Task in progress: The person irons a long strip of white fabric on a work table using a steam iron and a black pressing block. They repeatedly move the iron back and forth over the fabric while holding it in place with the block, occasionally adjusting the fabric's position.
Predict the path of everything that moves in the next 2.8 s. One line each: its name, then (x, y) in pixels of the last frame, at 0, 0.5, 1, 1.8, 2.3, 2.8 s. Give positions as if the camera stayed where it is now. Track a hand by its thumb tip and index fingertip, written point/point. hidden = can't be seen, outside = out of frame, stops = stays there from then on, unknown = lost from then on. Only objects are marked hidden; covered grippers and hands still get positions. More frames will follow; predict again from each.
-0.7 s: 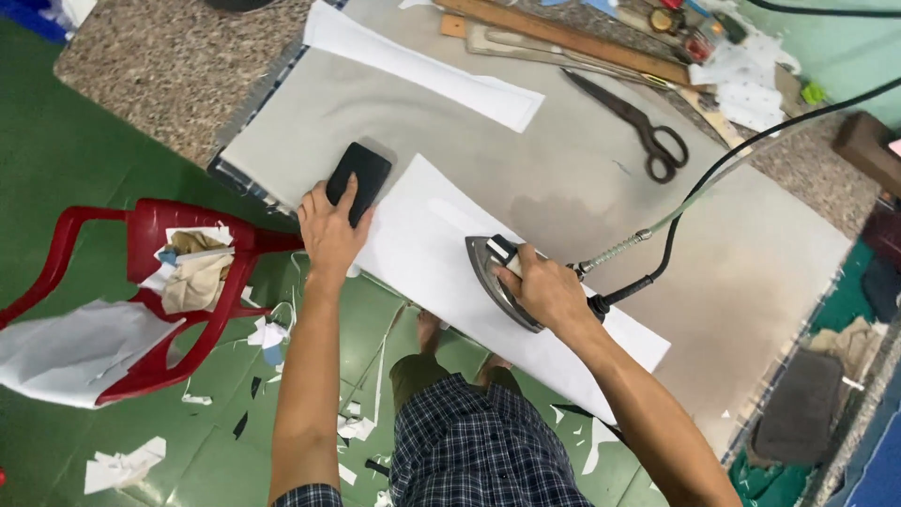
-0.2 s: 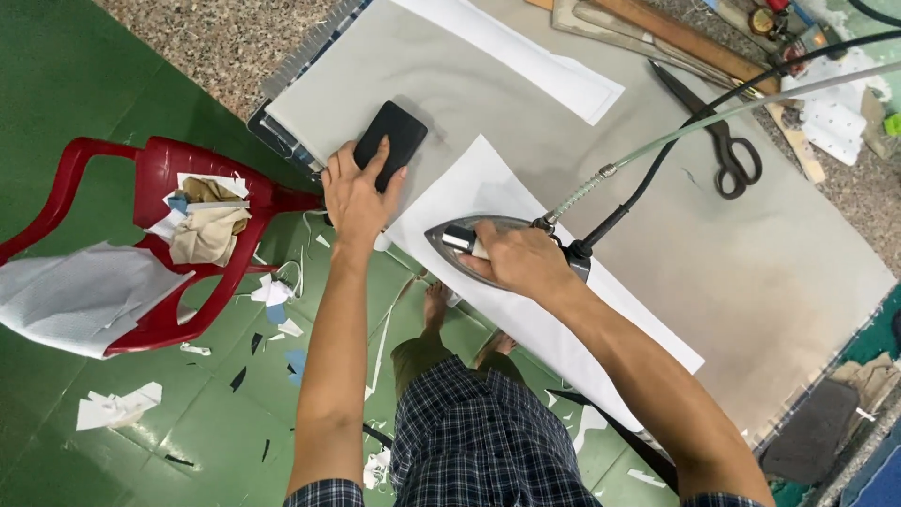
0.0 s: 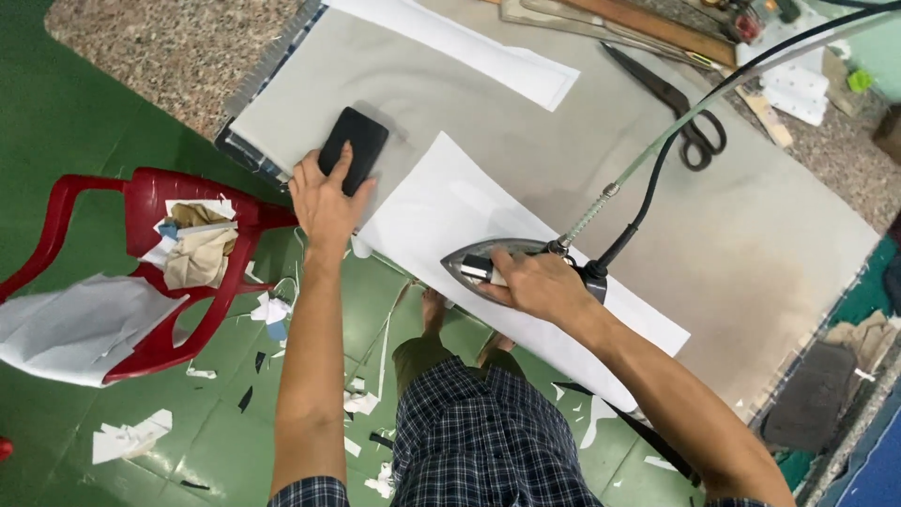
steam iron: (512, 276) (635, 380) (741, 457) (751, 328) (756, 338) (756, 338)
black pressing block: (352, 149) (535, 266) (668, 296) (743, 195) stops
left hand: (370, 180)/(349, 149) (552, 299)/(583, 276) (687, 336)/(722, 313) (599, 277)/(594, 239) (567, 171)/(568, 127) (569, 133)/(575, 92)
right hand: (479, 289)/(498, 264) (633, 402)/(647, 385) (797, 475)/(803, 465) (803, 347)/(830, 331) (648, 285)/(680, 255) (684, 87)/(708, 68)

